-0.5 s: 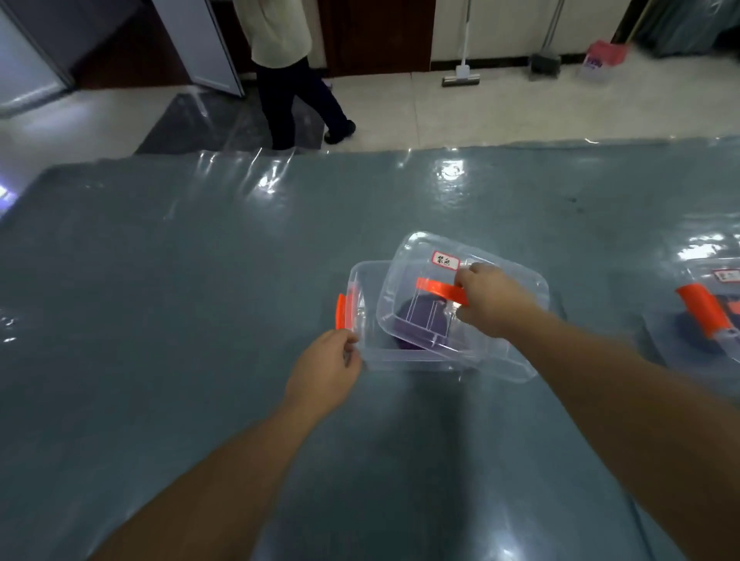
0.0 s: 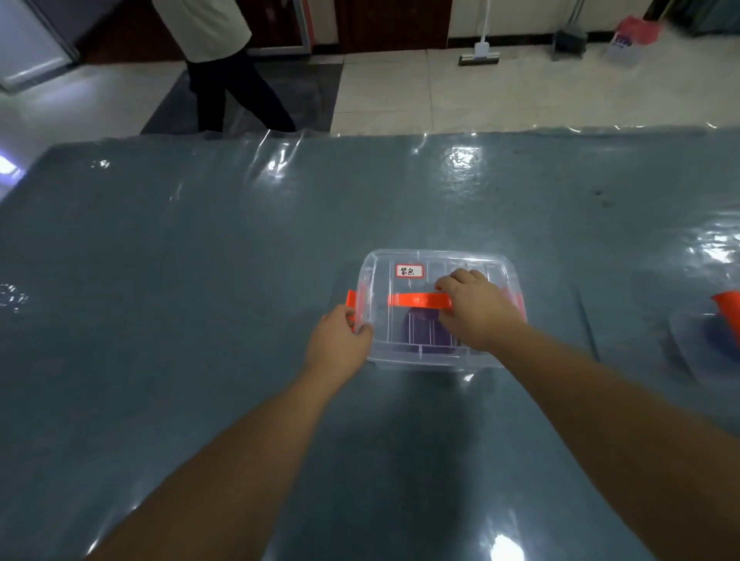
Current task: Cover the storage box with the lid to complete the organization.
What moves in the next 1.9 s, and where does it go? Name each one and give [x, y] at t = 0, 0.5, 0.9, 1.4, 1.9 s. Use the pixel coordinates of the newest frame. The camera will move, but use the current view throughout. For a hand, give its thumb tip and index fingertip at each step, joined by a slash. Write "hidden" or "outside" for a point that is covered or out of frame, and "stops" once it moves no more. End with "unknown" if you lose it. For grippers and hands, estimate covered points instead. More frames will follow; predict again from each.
right hand: [446, 310]/[441, 289] [511, 310]/[516, 308] [505, 305]/[536, 302] [503, 307]/[513, 304] [511, 307]/[505, 297]

